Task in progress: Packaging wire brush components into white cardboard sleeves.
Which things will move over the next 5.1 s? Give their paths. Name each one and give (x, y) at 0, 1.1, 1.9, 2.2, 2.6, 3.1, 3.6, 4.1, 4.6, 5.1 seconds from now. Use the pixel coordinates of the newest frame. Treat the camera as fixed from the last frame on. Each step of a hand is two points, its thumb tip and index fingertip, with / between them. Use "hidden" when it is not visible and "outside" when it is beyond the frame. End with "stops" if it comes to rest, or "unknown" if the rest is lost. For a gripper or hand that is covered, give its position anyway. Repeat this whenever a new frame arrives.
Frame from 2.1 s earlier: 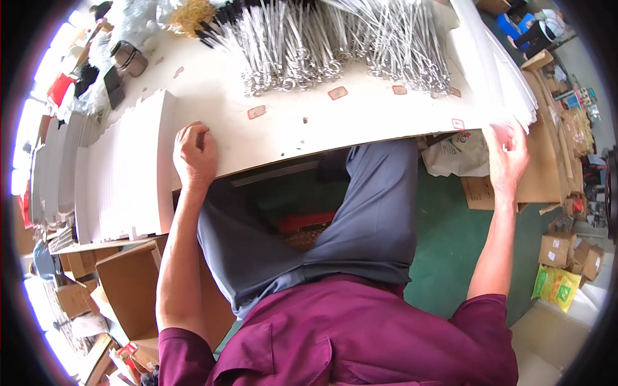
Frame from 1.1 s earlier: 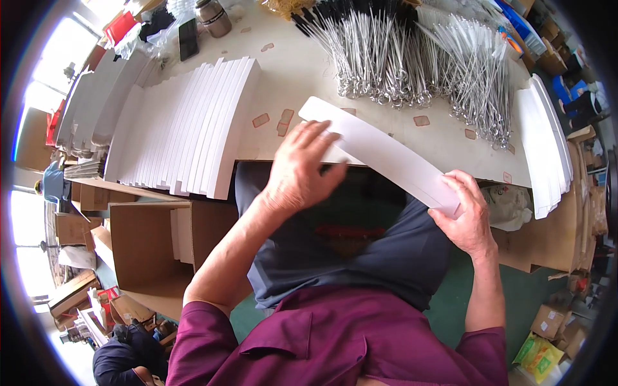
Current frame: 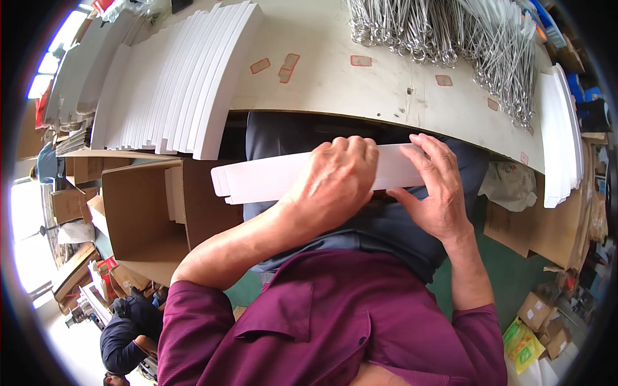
white cardboard sleeve: (319, 174) (297, 177) (286, 183) (290, 183) (291, 186) (293, 186) (301, 184) (325, 181) (361, 168) (363, 90)
left hand: (362, 185)/(366, 152) (329, 182)/(327, 145) (324, 186)/(321, 151) (321, 186)/(322, 152) (329, 192)/(333, 158) (333, 196)/(337, 160) (342, 195)/(350, 159) (347, 197)/(352, 162) (348, 190)/(349, 149) (357, 109)/(361, 71)
right hand: (399, 186)/(406, 145) (364, 180)/(373, 149) (350, 179)/(355, 167) (349, 175)/(353, 169) (368, 170)/(360, 173) (371, 172)/(359, 179) (361, 195)/(360, 155) (369, 195)/(367, 157) (401, 193)/(401, 149) (409, 115)/(409, 82)

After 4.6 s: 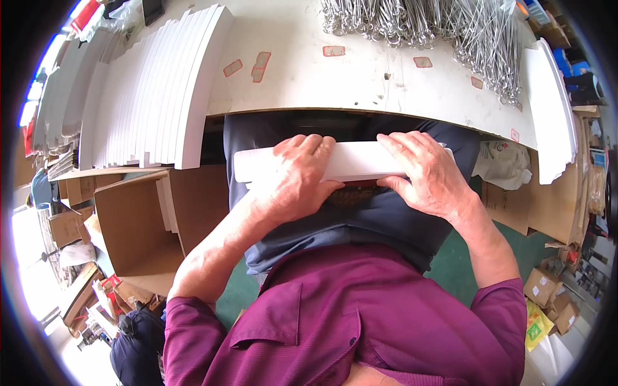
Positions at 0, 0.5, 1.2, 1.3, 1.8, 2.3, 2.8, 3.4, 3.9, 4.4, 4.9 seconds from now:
white cardboard sleeve: (344, 160) (338, 80) (347, 91) (349, 91) (354, 90) (341, 158) (311, 175) (317, 192) (315, 196) stops
left hand: (333, 183)/(330, 142) (334, 100)/(334, 61) (344, 120)/(334, 72) (353, 124)/(343, 70) (305, 112)/(299, 66) (333, 179)/(335, 143) (334, 181)/(316, 156) (349, 198)/(332, 159) (352, 194)/(339, 153) stops
right hand: (388, 182)/(383, 136) (389, 101)/(385, 67) (376, 119)/(381, 76) (367, 121)/(367, 74) (412, 118)/(431, 72) (424, 142)/(413, 118) (389, 161)/(401, 130) (356, 176)/(357, 172) (348, 186)/(348, 178) (348, 184)/(357, 171) (348, 181)/(356, 178)

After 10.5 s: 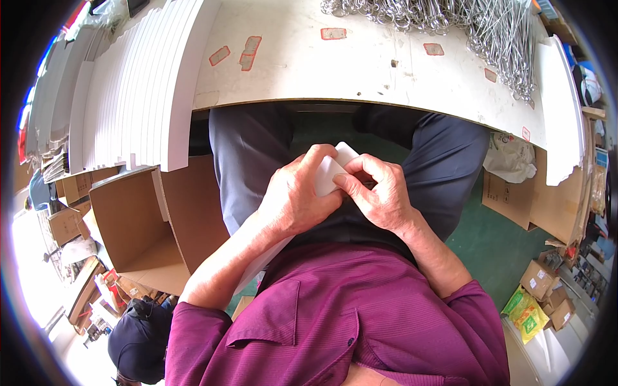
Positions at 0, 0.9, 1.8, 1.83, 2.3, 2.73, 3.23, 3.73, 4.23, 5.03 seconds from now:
white cardboard sleeve: hidden (301, 203) (298, 214) stops

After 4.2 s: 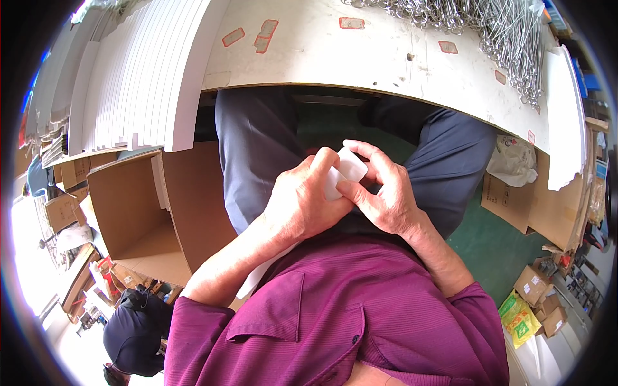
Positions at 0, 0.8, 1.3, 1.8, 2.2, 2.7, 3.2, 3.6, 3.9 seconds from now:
left hand: (348, 192)/(334, 164) (347, 190)/(332, 164) (346, 191)/(333, 164) (345, 190)/(331, 165) (344, 186)/(330, 160) (345, 185)/(320, 149) (348, 188)/(323, 153) (343, 187)/(326, 153) (346, 191)/(328, 152)
right hand: (339, 187)/(348, 143) (337, 185)/(346, 146) (337, 185)/(344, 146) (336, 186)/(345, 146) (337, 180)/(341, 157) (336, 183)/(337, 155) (336, 178)/(331, 165) (330, 177)/(332, 166) (334, 175)/(336, 163)

